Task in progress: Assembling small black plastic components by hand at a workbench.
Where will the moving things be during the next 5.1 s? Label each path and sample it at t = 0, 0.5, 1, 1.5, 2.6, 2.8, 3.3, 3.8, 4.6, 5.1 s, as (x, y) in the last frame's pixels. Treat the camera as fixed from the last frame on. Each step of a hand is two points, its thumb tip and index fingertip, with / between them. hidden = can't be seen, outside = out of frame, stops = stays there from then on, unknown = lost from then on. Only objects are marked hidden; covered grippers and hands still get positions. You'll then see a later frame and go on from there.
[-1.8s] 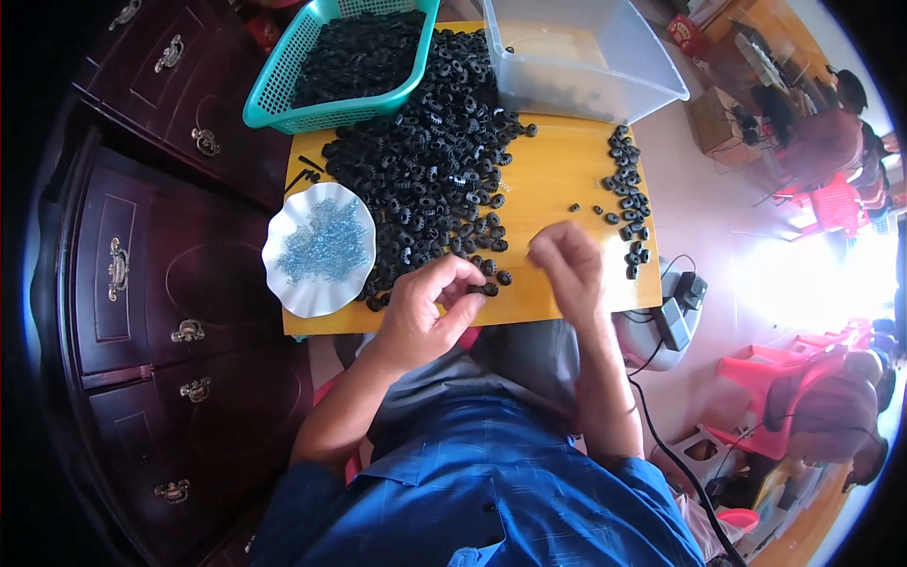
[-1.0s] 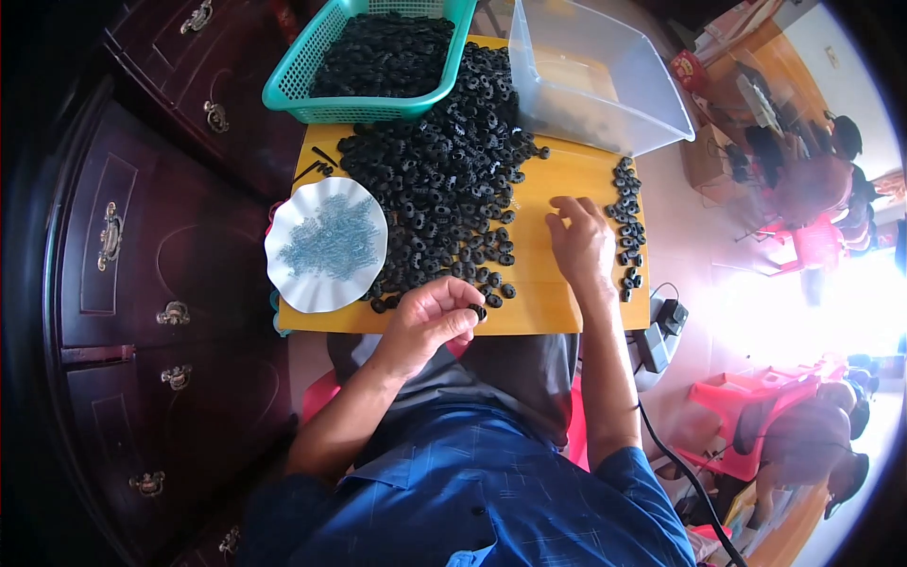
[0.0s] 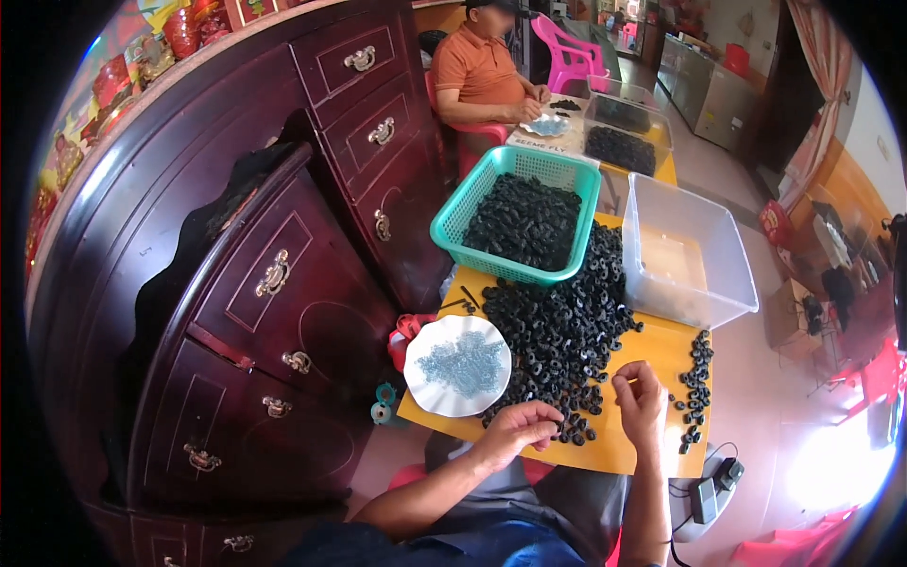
small black plastic insert: (672, 397) (672, 397) (672, 397) (672, 397) (672, 397) (672, 397) (629, 411) (585, 423) (571, 426) (584, 422)
right hand: (618, 381)/(621, 381) (575, 416)/(572, 413) (578, 426)/(573, 422) (574, 431)/(573, 425) (595, 422)/(599, 418) (660, 391)/(665, 383) (659, 386)/(664, 384) (592, 431)/(587, 420) (577, 435)/(575, 428) (589, 432)/(587, 423)

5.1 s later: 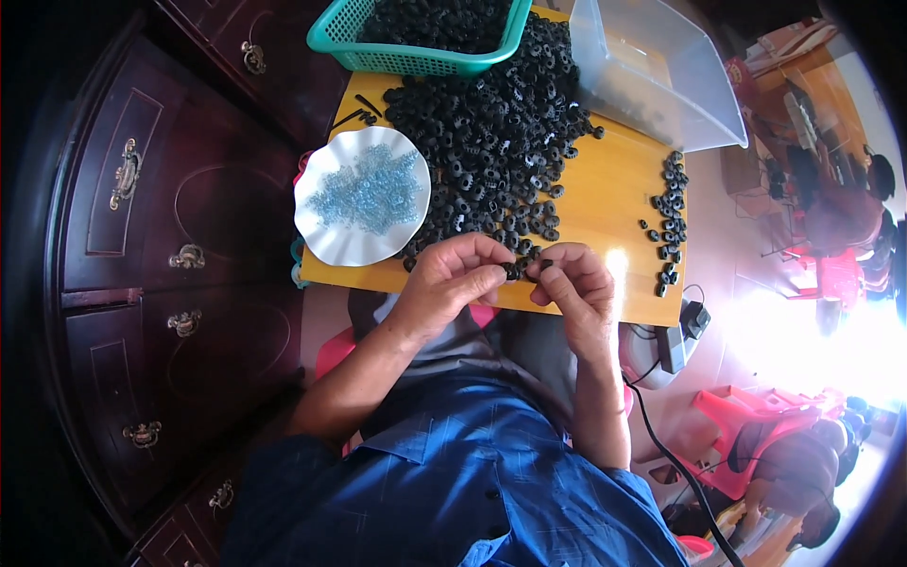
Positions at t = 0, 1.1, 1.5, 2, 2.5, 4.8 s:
small black plastic insert: (546, 264) (521, 277) hidden hidden hidden hidden
left hand: (500, 273)/(508, 262) (503, 278)/(511, 269) (499, 278)/(506, 271) (513, 297)/(528, 241) (512, 286)/(517, 258) unknown
right hand: (547, 271)/(543, 258) (525, 281)/(529, 278) (515, 284)/(521, 284) (526, 278)/(515, 273) (538, 273)/(513, 276) (649, 238)/(657, 236)

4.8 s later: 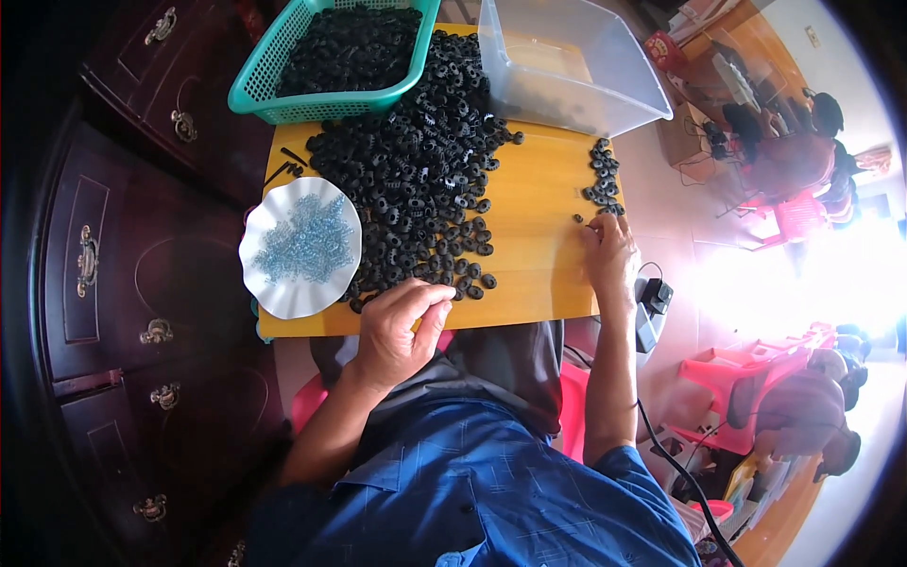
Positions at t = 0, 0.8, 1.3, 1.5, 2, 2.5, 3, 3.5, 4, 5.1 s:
black plastic ring component: hidden (448, 302) (446, 296) (420, 286) (421, 286) (421, 283) (434, 281) (440, 286) (437, 293) (432, 285)
right hand: (590, 229)/(597, 226) (454, 293)/(455, 293) (460, 289)/(456, 286) (533, 214)/(533, 212) (581, 195)/(581, 190) (569, 187)/(572, 188) (461, 276)/(456, 275) (452, 280)/(454, 281) (446, 288)/(452, 288) (560, 221)/(566, 220)

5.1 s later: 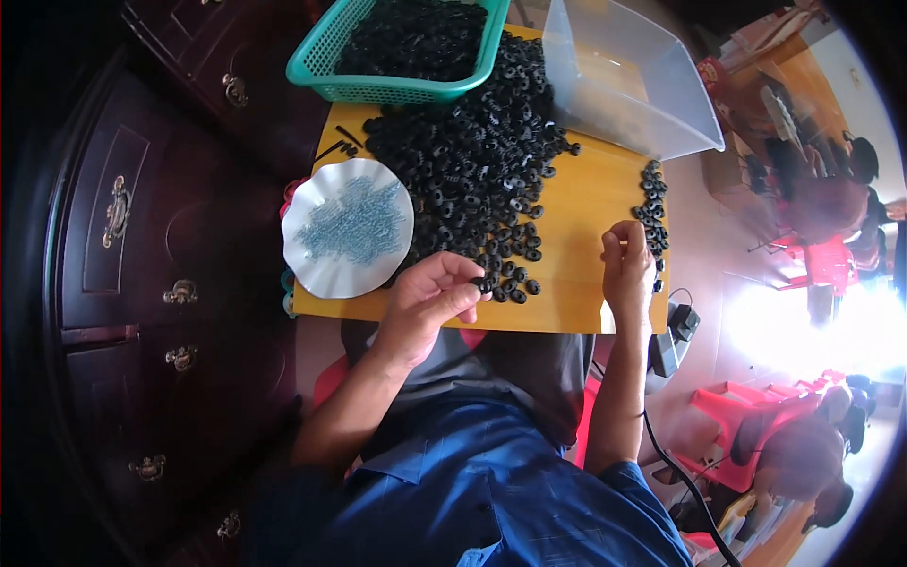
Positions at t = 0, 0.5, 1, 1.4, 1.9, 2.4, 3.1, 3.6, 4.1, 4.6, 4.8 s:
black plastic ring component: (480, 283) (487, 287) (494, 287) (487, 290) (494, 296) hidden hidden hidden hidden hidden hidden
left hand: (474, 291)/(477, 276) (479, 290)/(483, 278) (484, 293)/(487, 279) (478, 294)/(479, 285) (492, 303)/(501, 276) (510, 294)/(523, 262) (459, 139)/(471, 105) (439, 35)/(453, 15) (595, 35)/(599, 34) (572, 91)/(565, 87) (575, 105)/(566, 102)
right hand: (607, 236)/(613, 237) (515, 287)/(506, 281) (511, 289)/(508, 285) (497, 292)/(502, 291) (502, 302)/(498, 303) (518, 283)/(508, 288) (606, 175)/(595, 158) (645, 101)/(616, 124) (621, 131)/(623, 132) (600, 157)/(621, 149) (598, 158)/(616, 155)

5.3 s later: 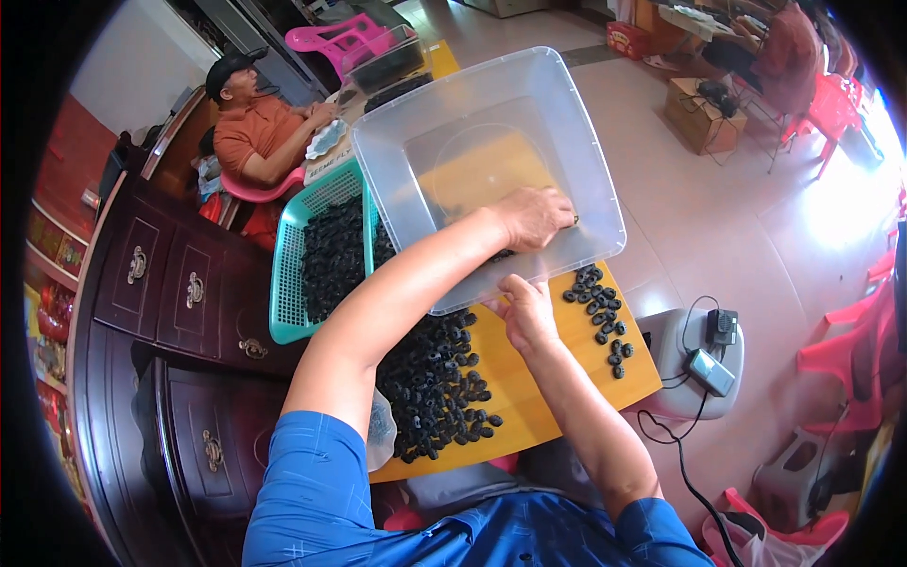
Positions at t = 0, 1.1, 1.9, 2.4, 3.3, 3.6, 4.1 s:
clear plastic bin: (489, 176) (493, 181) (461, 155) (464, 169) (459, 198) stops
left hand: (552, 225)/(563, 221) (424, 180)/(419, 156) (399, 230)/(404, 212) (430, 260)/(423, 241) (435, 289)/(422, 268) (435, 294)/(420, 273) (432, 295)/(416, 274)
right hand: (501, 281)/(523, 246) (504, 285)/(532, 254) (531, 251)/(546, 213) (553, 290)/(561, 264) (517, 288)/(554, 266) (517, 287)/(555, 266) (504, 289)/(552, 266)

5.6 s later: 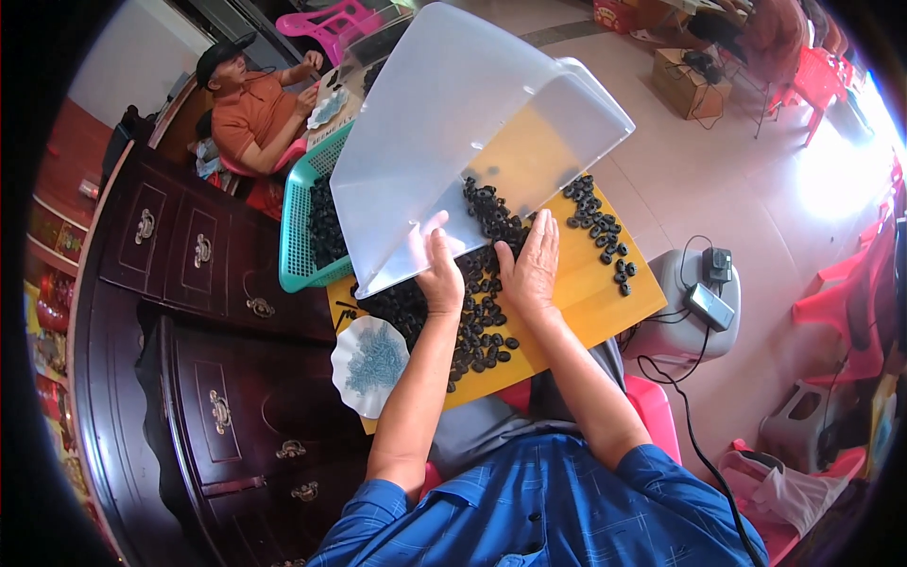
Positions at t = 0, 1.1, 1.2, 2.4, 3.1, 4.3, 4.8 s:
clear plastic bin: (468, 145) (400, 85) (397, 82) (500, 44) (488, 96) (497, 109) (494, 123)
left hand: (435, 231)/(414, 209) (402, 157)/(399, 150) (403, 148)/(403, 146) (525, 90)/(531, 99) (513, 124)/(518, 133) (462, 148)/(465, 151) (439, 187)/(436, 169)
right hand: (502, 244)/(546, 211) (530, 210)/(543, 186) (534, 200)/(543, 178) (553, 168)/(556, 163) (568, 120)/(572, 119) (553, 116)/(556, 117) (576, 198)/(575, 203)

